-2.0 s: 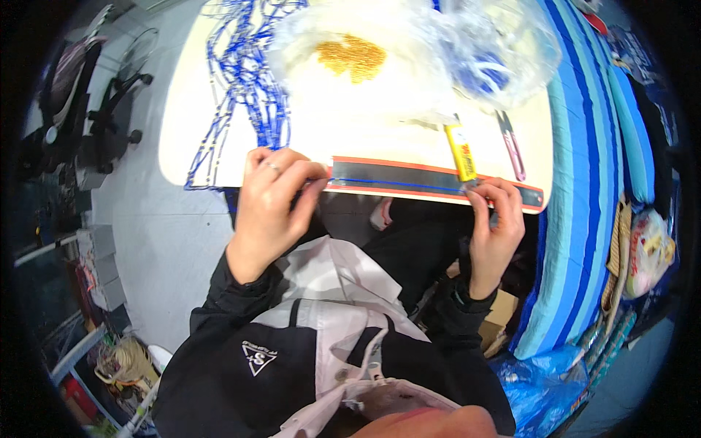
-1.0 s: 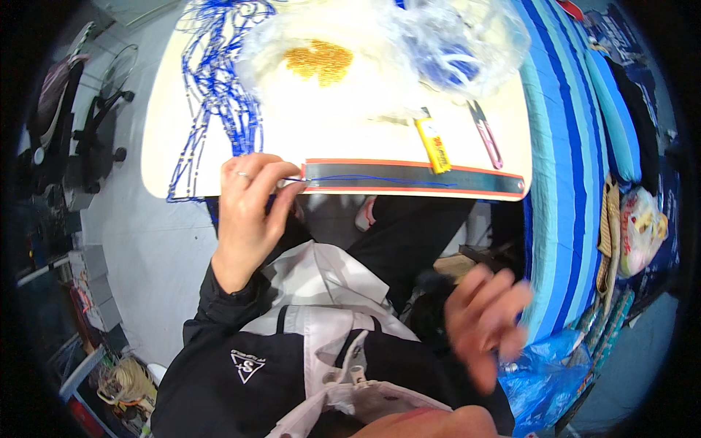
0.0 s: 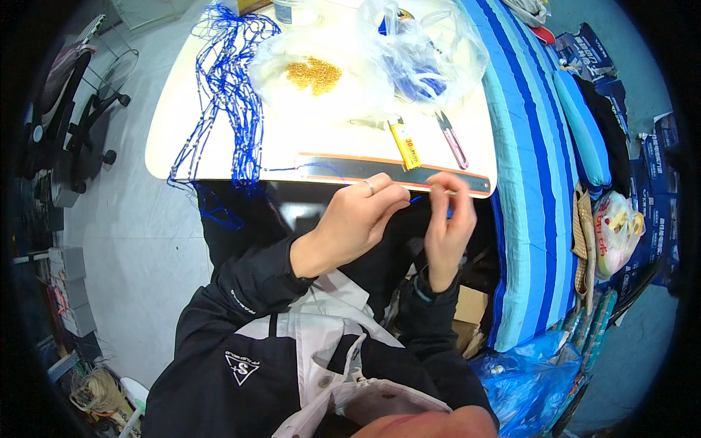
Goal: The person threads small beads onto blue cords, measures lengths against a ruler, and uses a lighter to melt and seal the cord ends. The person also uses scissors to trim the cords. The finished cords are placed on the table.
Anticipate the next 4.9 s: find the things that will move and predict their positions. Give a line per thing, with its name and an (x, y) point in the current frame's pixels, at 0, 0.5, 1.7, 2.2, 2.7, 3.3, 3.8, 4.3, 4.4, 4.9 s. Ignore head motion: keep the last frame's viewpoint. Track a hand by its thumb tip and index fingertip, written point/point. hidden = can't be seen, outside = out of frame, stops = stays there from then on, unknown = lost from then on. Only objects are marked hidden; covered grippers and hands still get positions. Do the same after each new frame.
blue beaded cord: (320, 169) (290, 195) (281, 202) (282, 202) (279, 202) (274, 211) (272, 213) stops
pink thread snips: (452, 140) (463, 145) (384, 257) (383, 260) (385, 259) (399, 287) (399, 290) (393, 291) stops
left hand: (398, 206)/(402, 198) (358, 238)/(365, 235) (340, 250)/(340, 244) (323, 255)/(339, 235) (329, 244)/(339, 236) (340, 259)/(343, 245) (339, 254)/(344, 241) (337, 256)/(353, 249) (335, 252)/(347, 240) (332, 260)/(346, 246)
right hand: (436, 183)/(441, 179) (471, 150)/(466, 150) (360, 254)/(376, 243) (354, 261)/(375, 252) (358, 260)/(376, 254) (360, 252)/(368, 249) (360, 253)/(366, 250) (360, 256)/(368, 252) stops

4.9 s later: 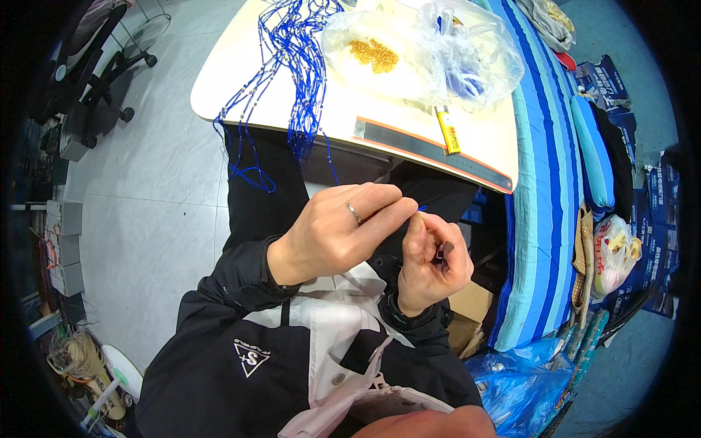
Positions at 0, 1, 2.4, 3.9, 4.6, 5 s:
pink thread snips: (442, 256) (442, 252) (448, 248) (431, 230) (452, 237) (446, 244)
left hand: (385, 217)/(409, 200) (396, 220)/(405, 202) (391, 214)/(405, 201) (386, 211)/(394, 203) (385, 206)/(392, 198) (388, 211)/(399, 201)
right hand: (409, 218)/(420, 215) (408, 217)/(422, 211) (405, 222)/(426, 210) (405, 229)/(437, 210) (411, 224)/(432, 205) (402, 211)/(412, 213)

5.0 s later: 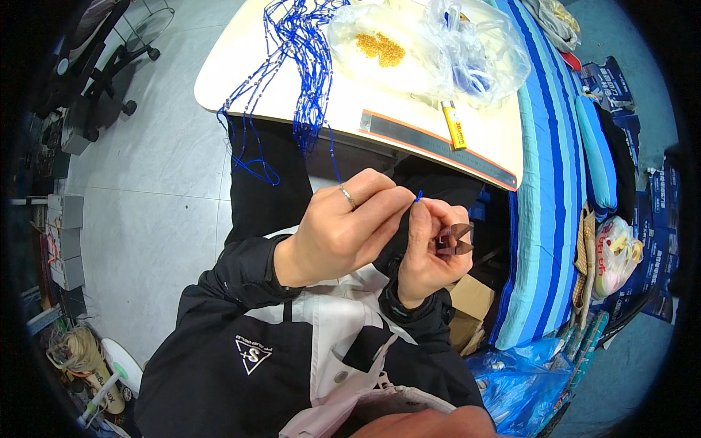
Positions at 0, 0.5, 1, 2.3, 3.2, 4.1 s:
pink thread snips: (451, 240) (447, 243) (451, 251) (438, 243) (438, 239) (435, 213)
right hand: (408, 205)/(418, 208) (409, 205)/(417, 209) (411, 208)/(419, 214) (410, 210)/(421, 211) (410, 209)/(417, 209) (398, 207)/(418, 177)

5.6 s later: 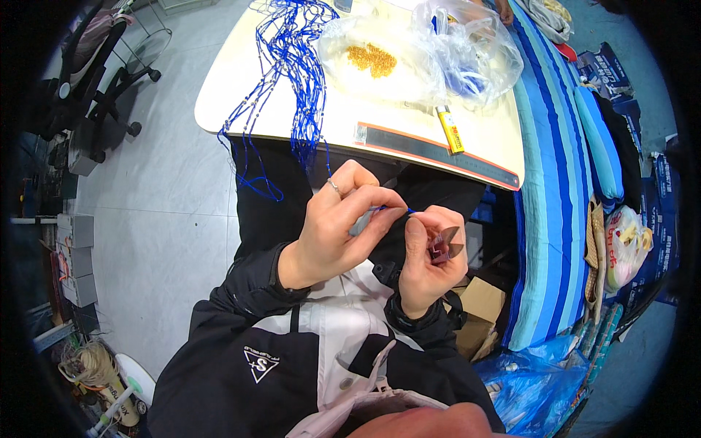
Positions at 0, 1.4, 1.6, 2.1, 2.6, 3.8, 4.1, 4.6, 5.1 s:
blue beaded cord: (329, 162) (327, 165) (328, 167) (328, 167) (329, 155) (400, 139) (403, 128) (414, 123) (378, 122)
pink thread snips: (442, 246) (447, 247) (443, 248) (439, 247) (443, 242) (449, 156) (470, 140) (448, 154) (442, 151)
left hand: (390, 210)/(396, 204) (386, 207)/(398, 194) (387, 216)/(402, 204) (385, 207)/(395, 201) (395, 211)/(396, 197) (393, 142)/(391, 141) (411, 134)/(418, 127) (397, 125)/(403, 115) (393, 122)/(395, 117)
right hand: (403, 222)/(414, 216) (407, 217)/(416, 216) (405, 219)/(414, 217) (400, 221)/(411, 217) (404, 215)/(416, 212) (413, 143)/(417, 132) (426, 125)/(429, 125) (423, 155)/(436, 131) (412, 155)/(444, 125)

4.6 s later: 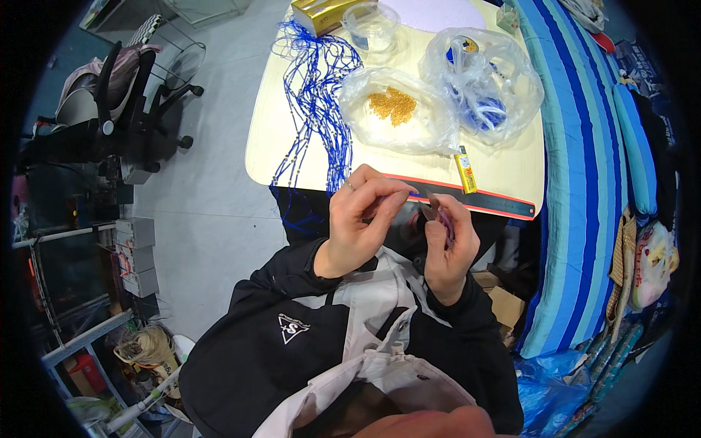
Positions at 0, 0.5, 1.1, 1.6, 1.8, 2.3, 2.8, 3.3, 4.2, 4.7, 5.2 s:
blue beaded cord: (414, 195) (385, 197) (385, 196) (384, 196) (385, 196) (382, 197) (412, 195) (414, 194) (413, 203) (402, 196) (404, 197)
pink thread snips: (442, 218) (437, 216) (436, 218) (436, 219) (436, 219) (464, 206) (446, 222) (447, 223) (444, 229) (448, 232) (497, 195)

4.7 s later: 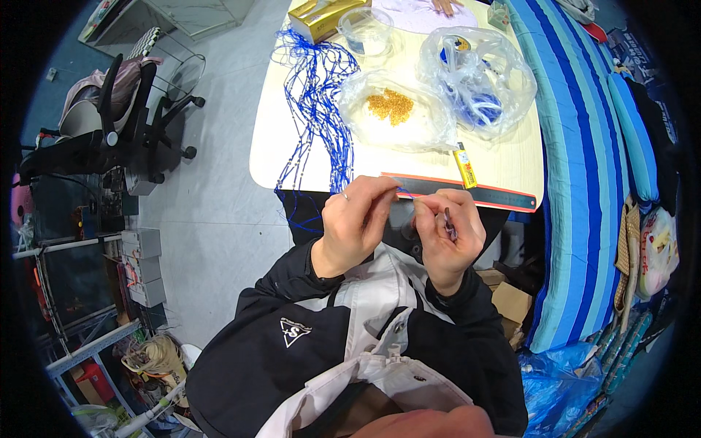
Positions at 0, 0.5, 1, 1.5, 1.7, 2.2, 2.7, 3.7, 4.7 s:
blue beaded cord: (403, 192) (405, 192) (426, 201) (417, 185) (409, 179) (406, 168) (406, 179) (369, 176) (410, 189)
pink thread snips: (449, 224) (497, 188) (494, 152) stops
left hand: (388, 192)/(392, 179) (395, 197)/(396, 191) (435, 220)/(439, 208) (395, 179)/(400, 165) (381, 173)/(381, 171) (366, 160)/(375, 153) (377, 174)/(379, 171) (422, 208)/(435, 184) (400, 192)/(397, 195)
right hand: (413, 207)/(424, 196) (480, 174)/(490, 169) (421, 216)/(418, 188) (471, 189)/(454, 185) (491, 180)/(477, 169) (511, 178)/(503, 178) (477, 184)/(479, 187) (434, 210)/(435, 210) (556, 380)/(457, 384)

